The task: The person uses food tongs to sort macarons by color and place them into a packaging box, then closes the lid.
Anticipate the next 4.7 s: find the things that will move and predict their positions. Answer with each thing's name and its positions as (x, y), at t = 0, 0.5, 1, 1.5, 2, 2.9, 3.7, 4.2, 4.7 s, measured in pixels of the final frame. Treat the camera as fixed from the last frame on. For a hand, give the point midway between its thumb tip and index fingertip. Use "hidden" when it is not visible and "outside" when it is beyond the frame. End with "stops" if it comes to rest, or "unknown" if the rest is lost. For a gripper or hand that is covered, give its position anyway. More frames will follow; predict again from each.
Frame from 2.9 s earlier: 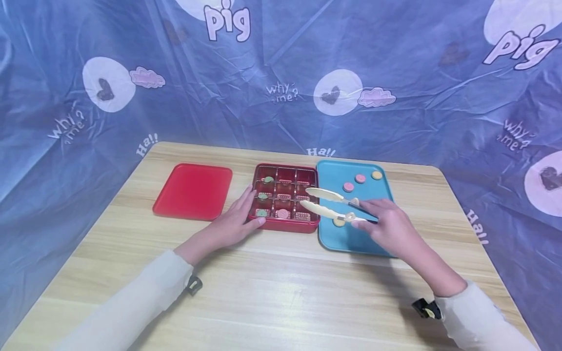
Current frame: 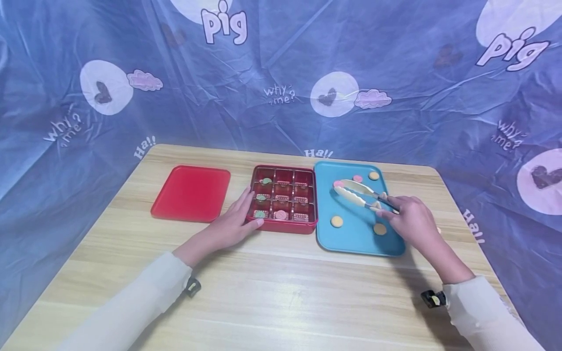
cream-tipped food tongs: (375, 200) (360, 199) (340, 200) (325, 201) (324, 202) (327, 200) (359, 193) (377, 194) (387, 195)
pink macaron: (338, 184) (320, 182) (299, 185) (284, 190) (283, 190) (281, 198) stops
right hand: (391, 206) (377, 204) (354, 204) (338, 205) (336, 204) (339, 203) (373, 197) (390, 198) (404, 199)

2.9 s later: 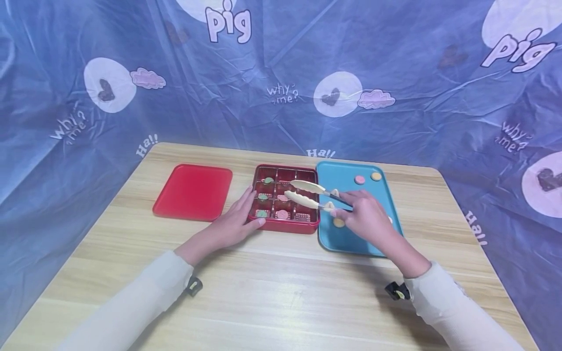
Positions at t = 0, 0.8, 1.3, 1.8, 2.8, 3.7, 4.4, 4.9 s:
cream-tipped food tongs: (329, 200) (362, 193) (380, 194) (390, 196) (390, 198) (385, 197) (364, 189) (346, 186)
pink macaron: (360, 179) (360, 179) (360, 179) (360, 179) (358, 180) (352, 177) (328, 170) (308, 168)
right hand: (342, 203) (376, 198) (393, 199) (407, 200) (405, 201) (400, 201) (378, 193) (359, 189)

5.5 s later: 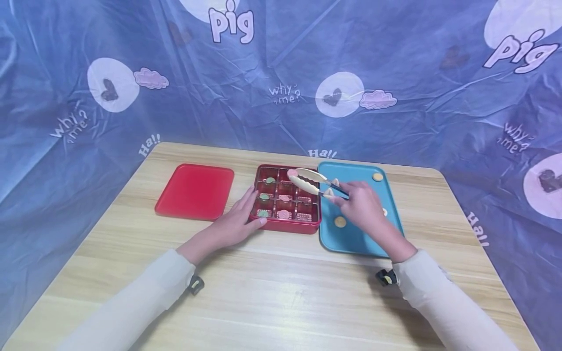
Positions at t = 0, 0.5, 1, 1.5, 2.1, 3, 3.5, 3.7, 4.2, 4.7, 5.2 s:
cream-tipped food tongs: (330, 188) (325, 188) (326, 190) (335, 190) (366, 198) (384, 224) (387, 235) (388, 237) (387, 236) (387, 236) (385, 228)
right hand: (342, 191) (337, 192) (337, 193) (347, 193) (378, 203) (399, 229) (404, 239) (404, 240) (403, 241) (403, 242) (400, 233)

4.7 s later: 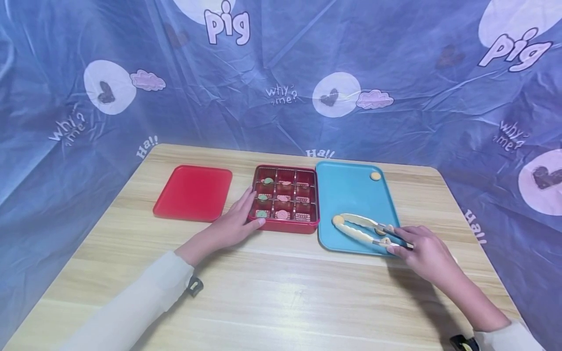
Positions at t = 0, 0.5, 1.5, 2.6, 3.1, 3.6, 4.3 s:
cream-tipped food tongs: (385, 235) (383, 227) (359, 221) (359, 222) (370, 224) (410, 237) (435, 243)
yellow macaron: (338, 220) (336, 211) (310, 209) (305, 217) stops
right hand: (401, 240) (398, 232) (373, 225) (372, 225) (384, 227) (426, 242) (453, 246)

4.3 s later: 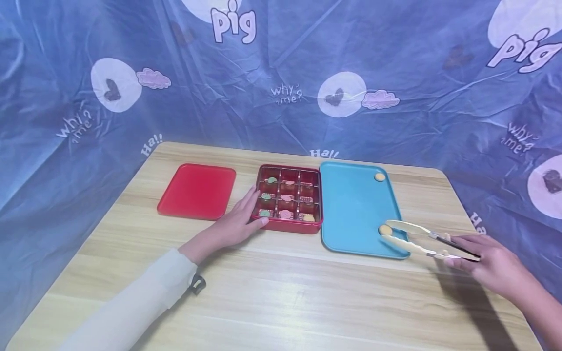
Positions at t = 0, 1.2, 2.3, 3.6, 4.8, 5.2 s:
cream-tipped food tongs: (440, 246) (441, 248) (406, 226) (358, 202) (370, 200) (393, 199)
yellow macaron: (385, 230) (385, 229) (357, 205) (312, 191) (309, 199) (309, 199)
right hand: (459, 249) (460, 252) (420, 231) (371, 205) (384, 203) (409, 203)

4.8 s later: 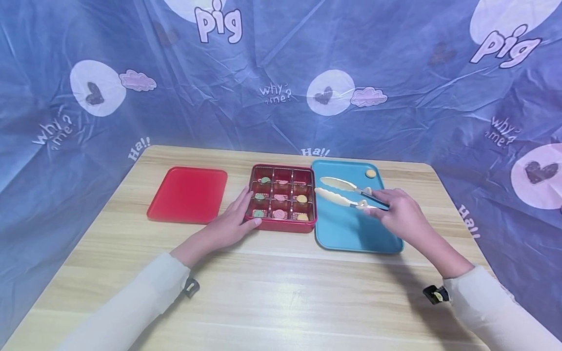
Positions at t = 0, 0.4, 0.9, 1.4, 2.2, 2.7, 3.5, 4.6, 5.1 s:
cream-tipped food tongs: (363, 198) (385, 195) (402, 189) (407, 187) (401, 186) (399, 185) (396, 192) (387, 191) (372, 187)
yellow macaron: (371, 173) (371, 173) (371, 173) (371, 173) (365, 173) (365, 174) (362, 177) (350, 175) (331, 173)
right hand: (376, 200) (400, 199) (417, 193) (418, 189) (414, 188) (410, 188) (409, 192) (401, 194) (386, 190)

